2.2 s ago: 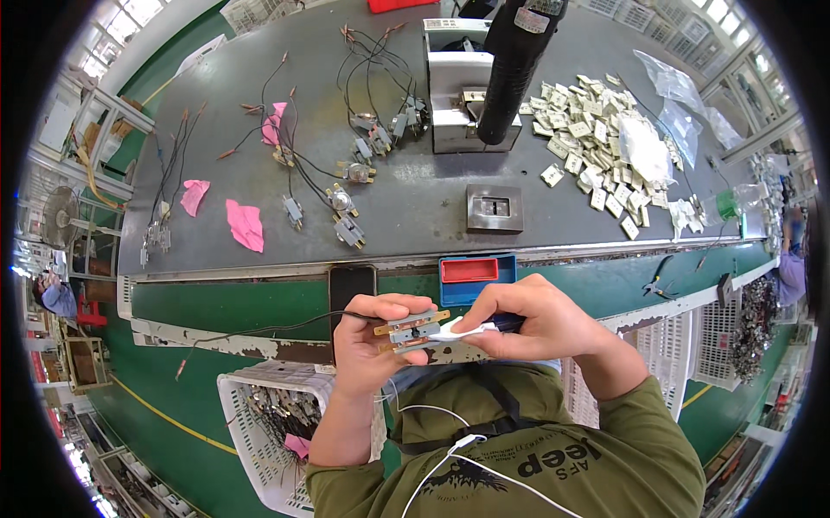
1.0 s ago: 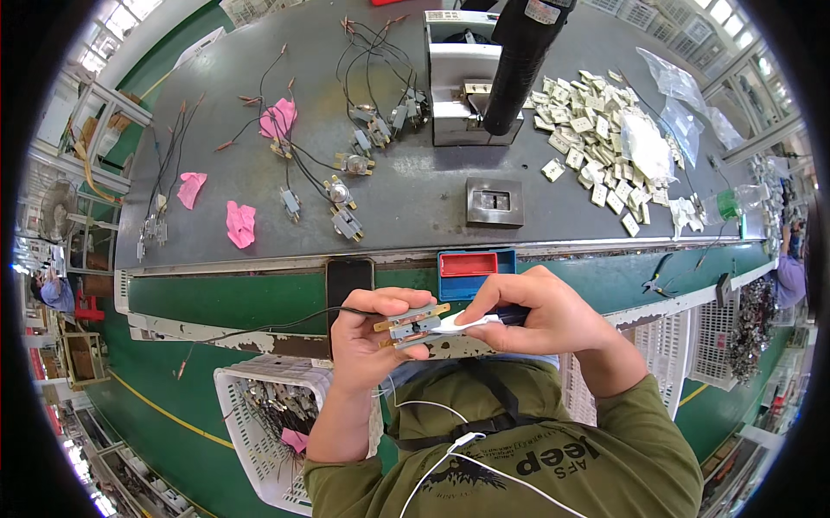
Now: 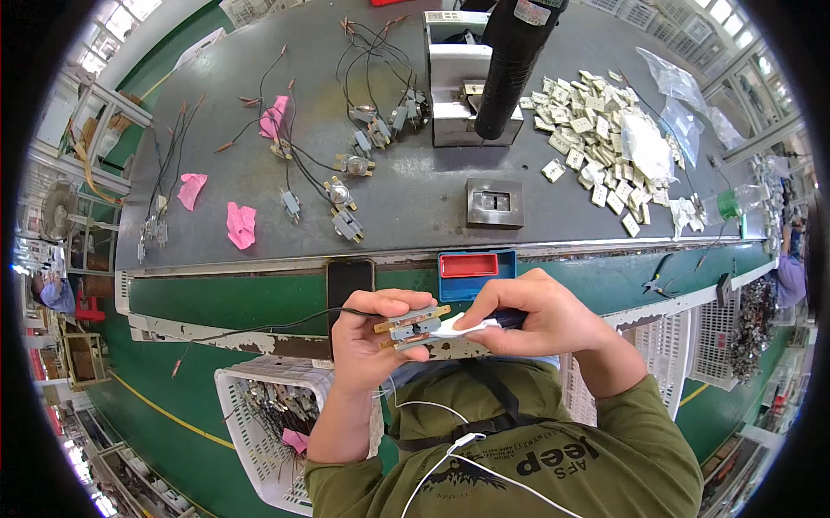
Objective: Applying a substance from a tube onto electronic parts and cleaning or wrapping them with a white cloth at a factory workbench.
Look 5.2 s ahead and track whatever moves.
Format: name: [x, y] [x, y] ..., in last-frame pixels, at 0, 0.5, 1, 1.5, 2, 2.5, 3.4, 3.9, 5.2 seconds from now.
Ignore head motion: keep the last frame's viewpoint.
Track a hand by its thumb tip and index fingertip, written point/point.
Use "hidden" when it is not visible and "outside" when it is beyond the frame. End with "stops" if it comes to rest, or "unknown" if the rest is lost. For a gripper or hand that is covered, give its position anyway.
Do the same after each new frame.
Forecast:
gray thermostat switch with black wire: [412, 328] [412, 326] [419, 325] [262, 410] hidden hidden hidden hidden hidden
white cloth: [458, 328] [458, 326] [465, 324] [516, 268] [485, 288] [441, 284] [432, 264] [439, 263] [402, 279]
small blue-handled screwdriver: [506, 319] [506, 316] [513, 315] [517, 304] [520, 294] [474, 292] [492, 261] [504, 240] [476, 264]
left hand: [426, 368]/[397, 307] [427, 363]/[396, 308] [428, 359]/[396, 308] [252, 418]/[255, 410] [234, 385]/[253, 388] [430, 300]/[418, 264] [413, 255]/[421, 245] [405, 253]/[411, 240] [409, 259]/[400, 253]
right hand: [479, 337]/[472, 328] [478, 336]/[471, 327] [487, 331]/[480, 319] [516, 270]/[521, 268] [494, 299]/[493, 278] [463, 309]/[443, 241] [488, 259]/[478, 230] [467, 252]/[475, 252] [438, 285]/[419, 243]

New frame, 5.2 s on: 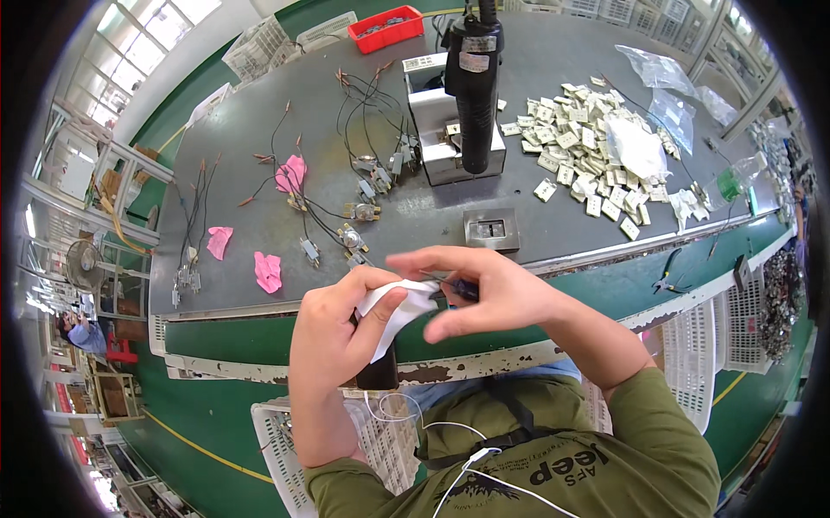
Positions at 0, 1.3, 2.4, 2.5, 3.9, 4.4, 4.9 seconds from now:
white cloth: [397, 308] [394, 279] [389, 273] [388, 275] [407, 305] [408, 297] [437, 263]
small blue-handled screwdriver: [459, 290] [463, 270] [409, 319] [409, 318] [431, 328] hidden hidden
left hand: [400, 292]/[395, 288] [383, 268]/[382, 261] [380, 263]/[373, 256] [381, 264]/[374, 257] [400, 300]/[392, 293] [407, 290]/[390, 273] [436, 332]/[426, 311]
right hand: [427, 311]/[410, 277] [448, 279]/[431, 247] [406, 333]/[382, 306] [406, 333]/[382, 306] [438, 335]/[427, 262] [429, 288]/[407, 278] [436, 270]/[434, 258]

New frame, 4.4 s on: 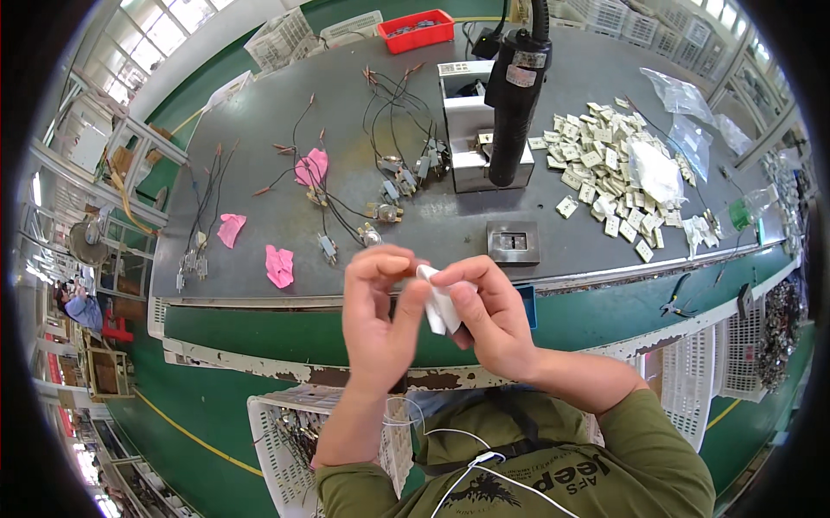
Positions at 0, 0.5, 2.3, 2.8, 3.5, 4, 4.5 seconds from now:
gray thermostat switch with black wire: [382, 265] [382, 265] [341, 372] [390, 362] [437, 350] [445, 360] [446, 370]
white cloth: [438, 302] [468, 270] [525, 300] [513, 296] [511, 321] [489, 337] [490, 342]
small blue-handled screwdriver: hidden hidden [558, 298] [555, 306] [549, 319] [528, 339] [524, 341]
left hand: [437, 294]/[421, 276] [460, 339]/[454, 317] [318, 386]/[329, 324] [405, 384]/[369, 346] [451, 372]/[425, 336] [461, 384]/[436, 346] [461, 392]/[438, 351]
right hand: [462, 294]/[439, 282] [468, 276]/[465, 265] [533, 306]/[532, 295] [524, 299]/[518, 290] [525, 333]/[513, 321] [510, 355]/[494, 341] [498, 361]/[490, 350]

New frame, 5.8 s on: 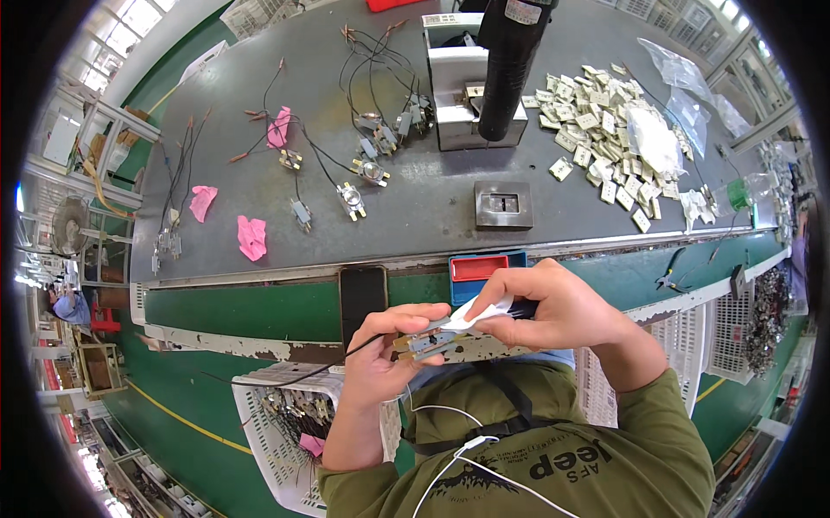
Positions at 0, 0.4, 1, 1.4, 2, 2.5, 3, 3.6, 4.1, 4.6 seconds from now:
white cloth: [477, 311] [472, 311] [474, 311] [471, 315] [471, 316] [472, 316] [486, 325] [476, 326] stops
small blue-handled screwdriver: [520, 310] [519, 307] [520, 305] [519, 308] [520, 311] [522, 310] [537, 318] [523, 323] stops
right hand: [491, 329]/[477, 321] [486, 331]/[475, 319] [485, 330]/[475, 319] [483, 331]/[473, 320] [488, 335]/[477, 322] [489, 334]/[477, 321] [506, 336]/[494, 325] [495, 344]/[480, 335] stops

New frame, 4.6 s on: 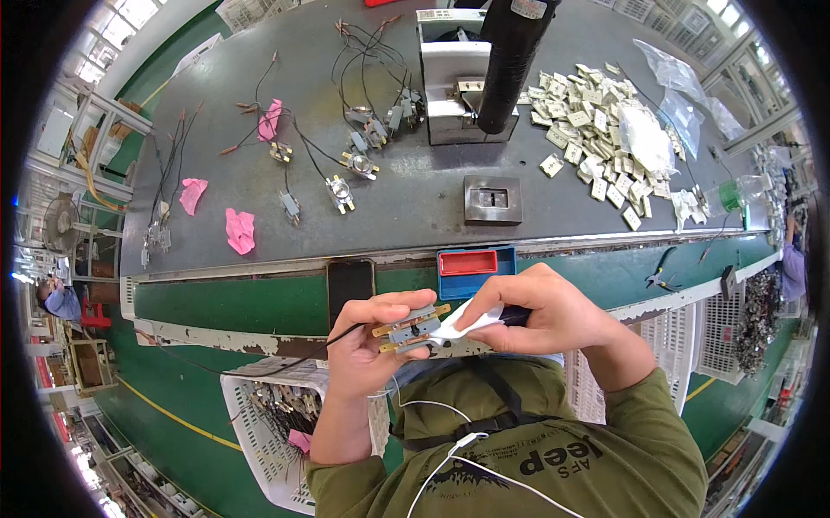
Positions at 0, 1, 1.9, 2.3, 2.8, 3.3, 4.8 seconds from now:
gray thermostat switch with black wire: [411, 329] hidden [414, 323] [421, 328] [232, 411] hidden hidden
white cloth: [464, 320] [465, 317] [468, 315] [468, 319] [503, 278] [456, 298] [434, 274]
small blue-handled screwdriver: [514, 315] [513, 311] [518, 311] [513, 313] [510, 301] [507, 291] [502, 274]
right hand: [481, 339]/[468, 325] [480, 336]/[469, 323] [489, 328]/[474, 319] [485, 333]/[469, 319] [522, 276]/[519, 270] [482, 301]/[477, 287] [481, 276]/[462, 258]

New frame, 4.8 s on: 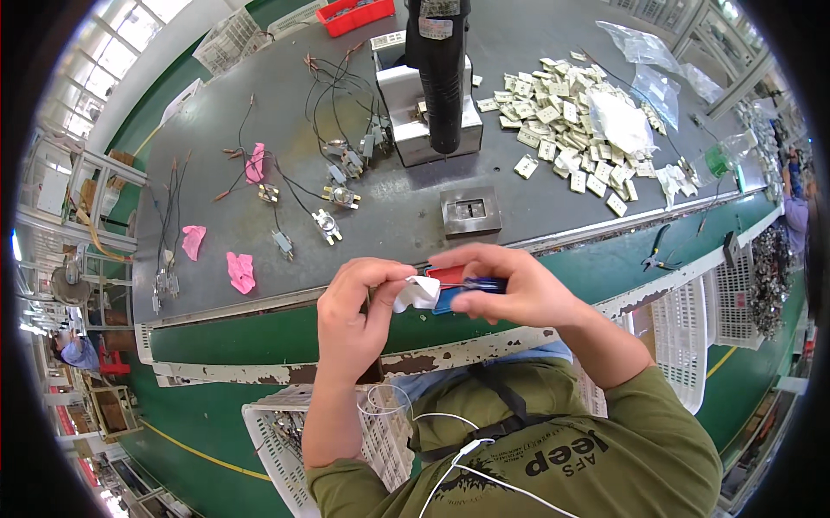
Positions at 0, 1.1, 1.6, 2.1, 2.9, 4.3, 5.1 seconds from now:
white cloth: [416, 293] [439, 286] [432, 292] [430, 296] [377, 302] [360, 255] [396, 287]
small blue-handled screwdriver: [481, 285] [490, 246] [492, 245] [498, 241] [452, 259] [384, 321] [409, 315]
left hand: [400, 281]/[399, 272] [395, 300]/[384, 275] [395, 276]/[400, 262] [380, 272]/[377, 275] [382, 276]/[357, 271] [354, 274]/[337, 269] [382, 296]/[373, 278]
right hand: [460, 290]/[443, 274] [446, 272]/[451, 263] [452, 275]/[455, 263] [457, 272]/[466, 260] [426, 274]/[423, 274] [378, 336]/[357, 316] [399, 330]/[376, 299]

